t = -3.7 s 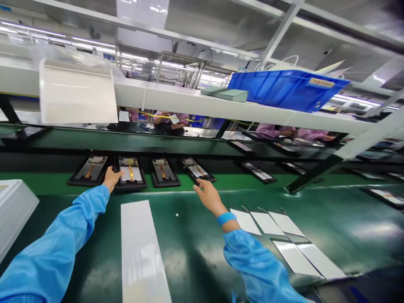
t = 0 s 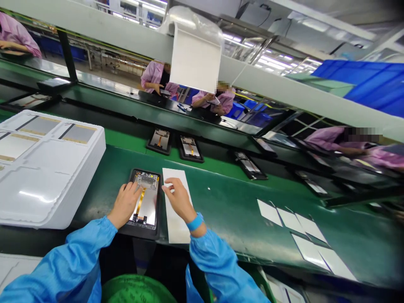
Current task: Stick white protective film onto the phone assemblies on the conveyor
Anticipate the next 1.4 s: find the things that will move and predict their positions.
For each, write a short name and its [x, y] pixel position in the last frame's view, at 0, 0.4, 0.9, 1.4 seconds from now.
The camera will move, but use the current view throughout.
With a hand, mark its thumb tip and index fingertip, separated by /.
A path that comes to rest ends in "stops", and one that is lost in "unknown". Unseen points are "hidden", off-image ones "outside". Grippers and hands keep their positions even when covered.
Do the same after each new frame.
left hand: [138, 194]/[144, 189] [133, 198]/[138, 191] [141, 197]/[147, 187] [148, 215]/[148, 198]
right hand: [166, 187]/[165, 184] [251, 240]/[250, 237] [266, 212]/[272, 212] unknown

